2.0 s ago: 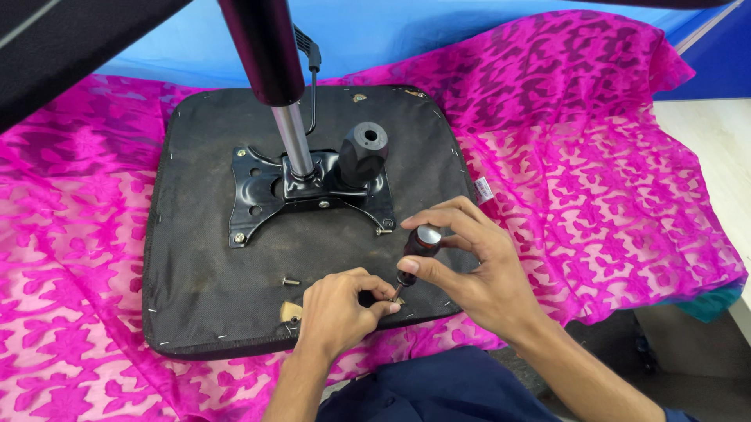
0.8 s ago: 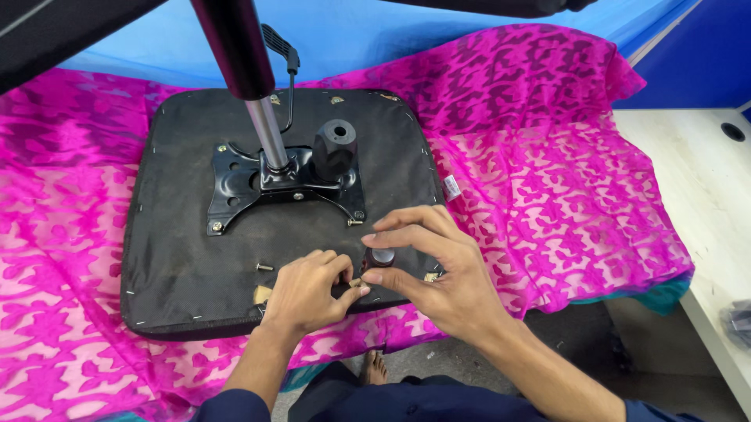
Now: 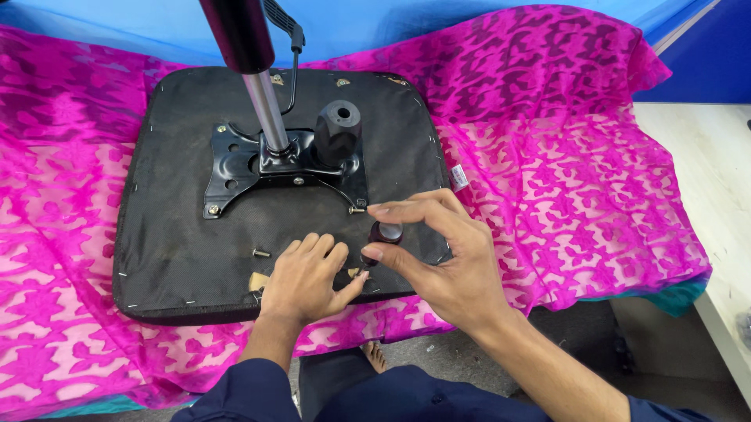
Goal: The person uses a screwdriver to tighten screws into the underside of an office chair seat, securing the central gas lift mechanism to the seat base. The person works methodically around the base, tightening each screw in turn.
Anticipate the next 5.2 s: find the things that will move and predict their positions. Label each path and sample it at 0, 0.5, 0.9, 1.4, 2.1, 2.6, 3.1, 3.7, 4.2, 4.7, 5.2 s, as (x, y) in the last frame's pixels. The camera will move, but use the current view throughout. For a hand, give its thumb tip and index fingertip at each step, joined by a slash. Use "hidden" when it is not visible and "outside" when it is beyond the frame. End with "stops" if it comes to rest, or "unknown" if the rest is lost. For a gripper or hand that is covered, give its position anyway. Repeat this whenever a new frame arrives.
dark red-handled screwdriver: (378, 244) (381, 227) (383, 219) (384, 222) (392, 225) (391, 234) (384, 230) (383, 233) (387, 233) stops
right hand: (368, 253)/(376, 217) (394, 233)/(387, 206) (391, 224)/(383, 189) (394, 221)/(393, 195) (403, 217)/(401, 195) (387, 226)/(398, 202) (396, 211)/(382, 203) (381, 228)/(377, 193) (391, 226)/(390, 195) (379, 231)/(392, 208) (382, 234)/(390, 203)

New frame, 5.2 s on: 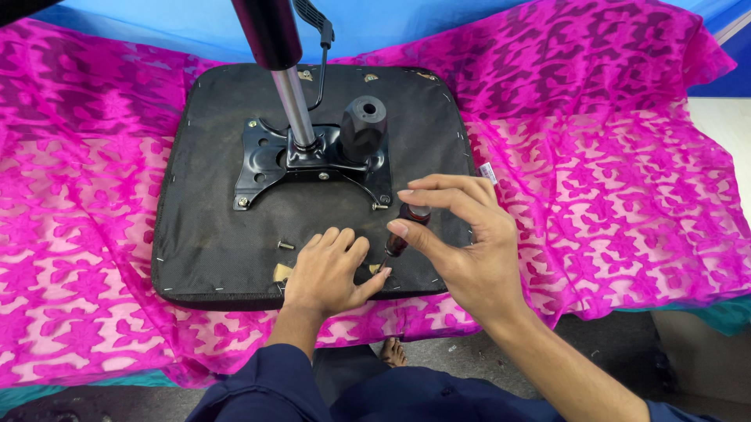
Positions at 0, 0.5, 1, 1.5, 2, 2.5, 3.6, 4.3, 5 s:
dark red-handled screwdriver: (402, 231) (408, 228) (411, 223) (407, 224) (407, 224) (403, 219) (413, 229) (416, 231) (425, 235)
right hand: (396, 229)/(405, 198) (405, 219)/(417, 201) (410, 210)/(417, 183) (410, 217)/(415, 195) (406, 215)/(414, 188) (414, 212)/(411, 185) (409, 217)/(418, 194) (416, 226)/(421, 190) (422, 226)/(441, 199)

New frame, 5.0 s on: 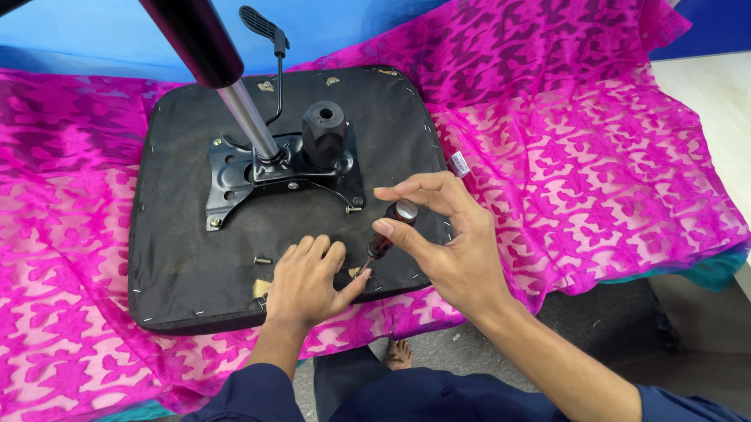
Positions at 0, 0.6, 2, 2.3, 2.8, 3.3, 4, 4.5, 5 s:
dark red-handled screwdriver: (386, 236) (371, 231) (362, 234) (359, 234) (354, 226) (355, 229) (350, 233) (353, 235) (352, 240)
right hand: (381, 227)/(398, 197) (377, 224)/(370, 206) (357, 232)/(367, 196) (356, 232)/(358, 201) (361, 229)/(356, 199) (355, 229)/(347, 194) (352, 233)/(349, 203) (358, 224)/(351, 195) (352, 230)/(354, 205)

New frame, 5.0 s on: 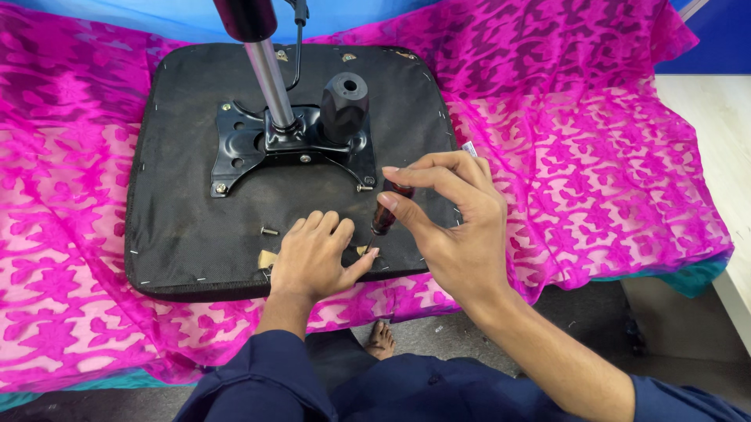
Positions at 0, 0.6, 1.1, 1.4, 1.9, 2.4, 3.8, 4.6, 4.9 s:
left hand: (373, 253)/(343, 237) (372, 255)/(343, 240) (352, 241)/(342, 236) stops
right hand: (387, 201)/(392, 176) (397, 191)/(402, 161) (391, 187)/(390, 166) (381, 188)/(391, 155) (375, 212)/(383, 172) (386, 213)/(384, 178) (389, 202)/(377, 179) (380, 201)/(387, 171) (391, 193)/(384, 171)

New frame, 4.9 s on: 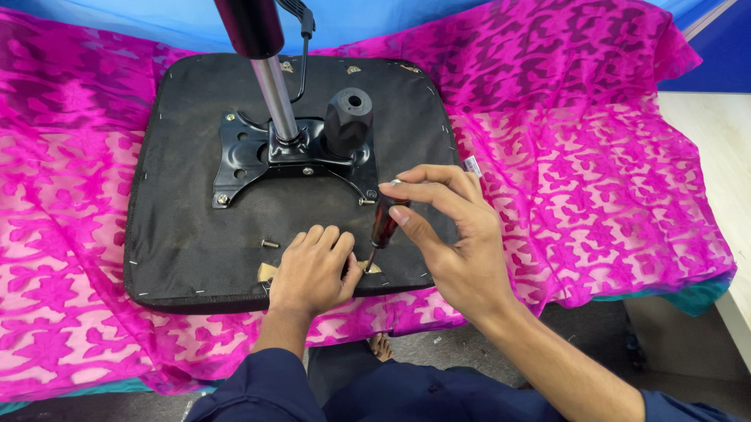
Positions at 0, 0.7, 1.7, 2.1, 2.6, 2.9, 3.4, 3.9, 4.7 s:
dark red-handled screwdriver: (384, 224) (386, 221) (387, 223) (389, 221) (392, 225) (394, 232) (391, 232) (380, 226) (335, 259)
left hand: (352, 257)/(343, 251) (352, 257)/(343, 251) (352, 257)/(343, 249) (352, 256)/(343, 249) (352, 257)/(343, 250) (352, 257)/(343, 252) (351, 256)/(343, 249) (355, 256)/(346, 252) (382, 244)/(372, 238)
right hand: (395, 215)/(388, 192) (396, 210)/(385, 184) (391, 211)/(392, 191) (402, 207)/(388, 183) (400, 222)/(396, 197) (381, 236)/(395, 216) (393, 236)/(382, 201) (386, 214)/(366, 194) (326, 272)/(302, 252)

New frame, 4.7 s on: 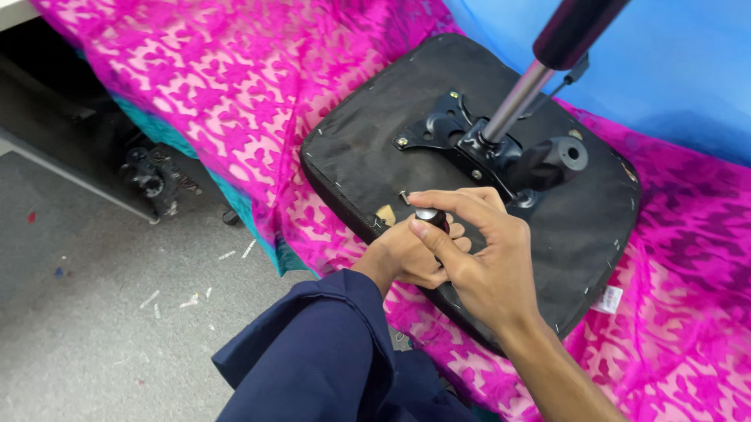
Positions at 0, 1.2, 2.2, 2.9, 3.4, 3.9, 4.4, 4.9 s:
dark red-handled screwdriver: (432, 225) (472, 238) (521, 287) (563, 308) (542, 298) (538, 293) (548, 312) (539, 284)
left hand: (456, 270)/(454, 258) (464, 267)/(449, 251) (459, 266)/(433, 255) (462, 259)/(441, 255) (458, 255)/(439, 253) stops
right hand: (418, 228)/(418, 200) (465, 221)/(466, 190) (513, 292)/(533, 262) (565, 317)/(602, 291) (541, 311)/(576, 283) (545, 304)/(576, 278) (571, 326)/(600, 304) (546, 281)/(575, 251)

